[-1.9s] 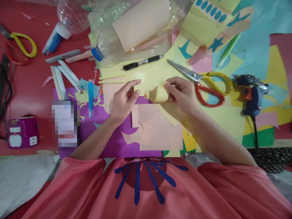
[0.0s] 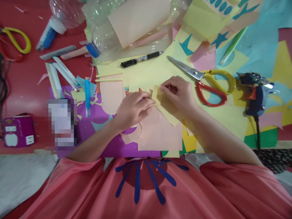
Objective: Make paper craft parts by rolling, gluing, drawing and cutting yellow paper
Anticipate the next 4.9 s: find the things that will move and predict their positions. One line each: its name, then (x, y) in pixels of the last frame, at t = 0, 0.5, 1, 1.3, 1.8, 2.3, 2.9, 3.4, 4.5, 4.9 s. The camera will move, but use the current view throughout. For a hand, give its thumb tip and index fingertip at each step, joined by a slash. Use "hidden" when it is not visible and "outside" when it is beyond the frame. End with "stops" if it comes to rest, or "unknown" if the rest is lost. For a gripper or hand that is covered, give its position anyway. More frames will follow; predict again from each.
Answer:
black pen: (142, 59) (142, 59) (142, 59) (141, 59) (203, 77) (184, 89) (183, 92) (184, 91) (185, 91) (187, 91)
left hand: (153, 108)/(154, 105) (156, 117)/(160, 105) (158, 119)/(160, 106) (158, 118)/(159, 106) (159, 114)/(161, 105) stops
right hand: (161, 88)/(163, 92) (160, 86)/(161, 92) (166, 71)/(163, 74) (159, 55)/(153, 62) (168, 77)/(175, 84) (157, 89)/(159, 91) (157, 91)/(158, 94) (157, 90)/(159, 94) (159, 88)/(160, 92) (161, 87)/(163, 92)

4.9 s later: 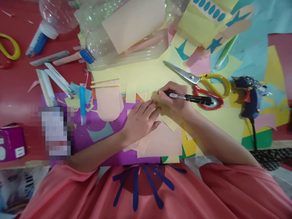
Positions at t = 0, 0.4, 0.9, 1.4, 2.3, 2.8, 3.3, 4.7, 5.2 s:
black pen: (185, 97) (192, 92) (189, 93) (191, 92) (195, 91) (201, 89) (170, 105) (170, 99) (194, 90)
small yellow paper piece: (131, 95) (131, 95) (131, 95) (131, 95) (131, 95) (131, 95) hidden (158, 104) (157, 104)
small yellow paper piece: (154, 97) (155, 97) (155, 97) (155, 97) (155, 97) (154, 97) (151, 89) (150, 87) (150, 87)
left hand: (158, 120)/(159, 110) (158, 120)/(159, 109) (158, 120)/(159, 109) (158, 119)/(159, 109) (158, 119)/(159, 109) (158, 119)/(159, 107) (136, 101)/(143, 89) (155, 121)/(157, 116) (154, 120)/(157, 115)
right hand: (158, 92)/(161, 97) (163, 91)/(167, 96) (160, 91)/(165, 96) (163, 91)/(168, 96) (166, 94)/(170, 97) (171, 83)/(167, 88) (155, 99)/(150, 96) (158, 98)/(162, 97) (173, 81)/(166, 85)

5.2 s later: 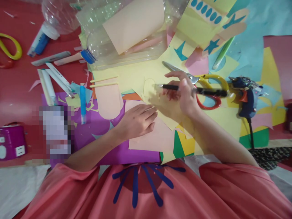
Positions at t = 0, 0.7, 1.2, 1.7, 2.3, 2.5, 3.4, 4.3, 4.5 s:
black pen: (192, 89) (180, 101) (180, 102) (180, 102) (181, 102) (182, 101) (188, 98) (191, 96) (193, 96)
right hand: (172, 81)/(165, 85) (157, 101)/(158, 104) (156, 102)/(158, 105) (157, 102)/(158, 105) (158, 100)/(161, 103) (159, 100)/(162, 103) (163, 97)/(169, 101) (165, 97)/(173, 102) (166, 96)/(173, 101)

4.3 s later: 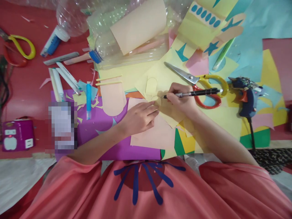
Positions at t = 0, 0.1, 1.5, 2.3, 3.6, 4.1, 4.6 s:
black pen: (192, 94) (193, 93) (179, 85) stops
red and yellow handled scissors: (196, 81) (196, 81) (196, 81) (196, 82) hidden hidden (172, 121)
small yellow paper piece: (158, 102) (158, 102) (156, 105) (149, 101) (147, 102) stops
left hand: (152, 115)/(158, 113) (153, 116)/(158, 113) (153, 105)/(148, 94) (148, 101)/(144, 108) (147, 101)/(141, 116) stops
right hand: (167, 95)/(174, 100) (168, 94)/(174, 99) (160, 95)/(164, 97) (206, 97)/(203, 77) unknown

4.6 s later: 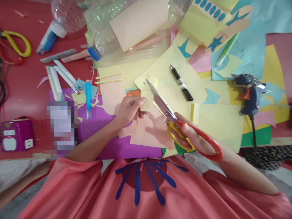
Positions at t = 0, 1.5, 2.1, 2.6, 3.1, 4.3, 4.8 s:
red and yellow handled scissors: (174, 120) hidden (177, 119) (176, 119) (174, 120) (175, 120) (183, 109)
small yellow paper piece: (147, 100) (143, 97) (142, 94) (140, 92) (139, 93) (139, 92) hidden
left hand: (148, 99)/(142, 114) (150, 102)/(145, 112) (148, 97)/(144, 108) (143, 91)/(141, 104) (144, 91)/(140, 103) (142, 88)/(137, 101) (136, 87)/(129, 75)

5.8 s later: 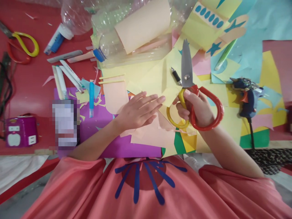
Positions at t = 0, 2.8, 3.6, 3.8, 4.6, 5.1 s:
red and yellow handled scissors: (188, 82) hidden hidden (176, 119) (177, 119) (174, 117)
small yellow paper piece: (170, 96) (147, 96) (145, 95) (147, 98) (145, 96) (140, 88)
left hand: (153, 117)/(162, 110) (150, 97)/(147, 111) (147, 93)/(141, 105) (152, 95)/(141, 109) (144, 95)/(137, 106) (145, 92)/(142, 104)

